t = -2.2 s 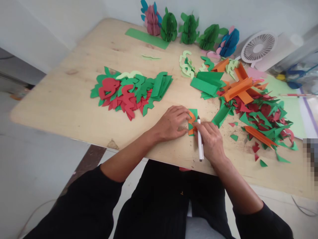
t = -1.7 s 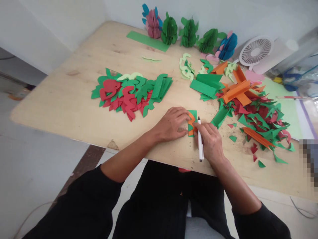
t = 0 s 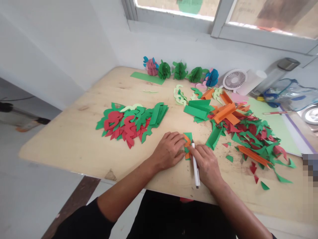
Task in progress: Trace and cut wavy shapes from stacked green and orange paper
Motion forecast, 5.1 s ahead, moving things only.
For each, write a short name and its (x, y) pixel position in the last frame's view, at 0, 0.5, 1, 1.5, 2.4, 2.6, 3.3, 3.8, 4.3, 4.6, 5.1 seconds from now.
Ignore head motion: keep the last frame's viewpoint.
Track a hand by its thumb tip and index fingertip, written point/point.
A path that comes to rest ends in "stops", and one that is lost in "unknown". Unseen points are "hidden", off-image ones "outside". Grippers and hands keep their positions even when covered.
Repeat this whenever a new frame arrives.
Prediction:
white pen: (195, 165) (196, 164) (195, 164) (195, 164) (202, 161) (208, 144) (201, 132) (200, 132) (200, 132) (200, 133) (205, 139)
right hand: (193, 155)/(185, 147) (193, 155)/(186, 149) (193, 155)/(186, 148) (193, 155)/(186, 148) (193, 151)/(188, 145) (194, 138)/(190, 135) (186, 131)/(188, 133) (186, 131)/(188, 133) (185, 131)/(187, 134) (186, 132)/(188, 135) (189, 137)/(190, 140)

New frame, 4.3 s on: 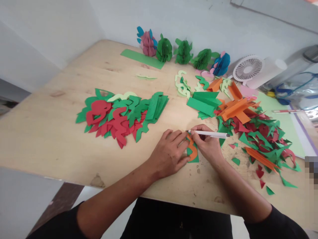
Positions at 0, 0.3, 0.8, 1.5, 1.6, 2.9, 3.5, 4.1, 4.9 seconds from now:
white pen: (208, 133) (209, 135) (214, 142) (216, 148) (217, 150) (220, 153) (219, 154) stops
right hand: (191, 131)/(192, 134) (191, 132)/(192, 135) (195, 137)/(196, 141) (199, 143)/(198, 145) (199, 145)/(199, 146) (201, 148)/(201, 147) (200, 147)/(200, 147) (199, 149)/(199, 152) (200, 150)/(200, 153)

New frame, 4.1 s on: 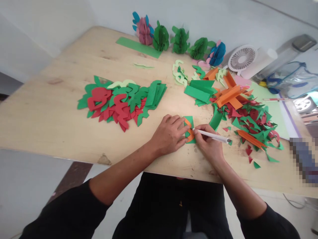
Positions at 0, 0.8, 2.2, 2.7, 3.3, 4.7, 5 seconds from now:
white pen: (211, 135) (213, 135) (215, 142) (214, 142) (215, 147) (216, 152) (215, 151)
right hand: (195, 130)/(195, 133) (196, 131)/(196, 134) (200, 136)/(199, 138) (199, 137)/(199, 139) (200, 141)/(200, 143) (199, 145)/(198, 146) (199, 145)/(198, 146)

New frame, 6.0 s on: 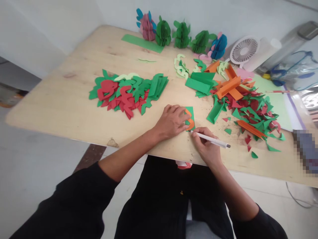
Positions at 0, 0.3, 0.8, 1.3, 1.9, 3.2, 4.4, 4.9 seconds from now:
right hand: (193, 134)/(193, 135) (193, 133)/(192, 135) (191, 133)/(191, 135) (191, 133)/(191, 135) (192, 133)/(192, 135) (198, 129)/(198, 131) (197, 131)/(196, 133) (196, 132)/(196, 133)

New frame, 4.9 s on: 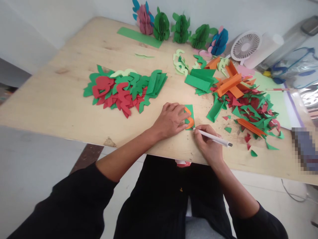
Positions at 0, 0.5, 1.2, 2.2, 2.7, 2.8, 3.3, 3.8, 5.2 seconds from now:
white pen: (213, 137) (219, 136) (201, 142) (208, 137) (212, 119) stops
right hand: (196, 130)/(195, 132) (200, 128)/(199, 126) (194, 130)/(189, 124) (196, 126)/(192, 122) (197, 114)/(196, 116) stops

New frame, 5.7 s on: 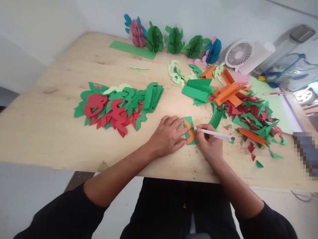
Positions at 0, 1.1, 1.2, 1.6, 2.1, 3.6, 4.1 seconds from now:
white pen: (215, 133) (207, 143) (207, 143) (207, 144) (207, 145) (205, 126) (206, 128)
left hand: (186, 140)/(188, 132) (185, 141)/(188, 131) (183, 142)/(188, 132) (177, 141)/(182, 133) stops
right hand: (197, 129)/(196, 131) (195, 135)/(190, 131) (194, 135)/(191, 131) (195, 135)/(191, 132) (195, 135)/(190, 132) (187, 121)/(186, 124) (188, 124)/(187, 126)

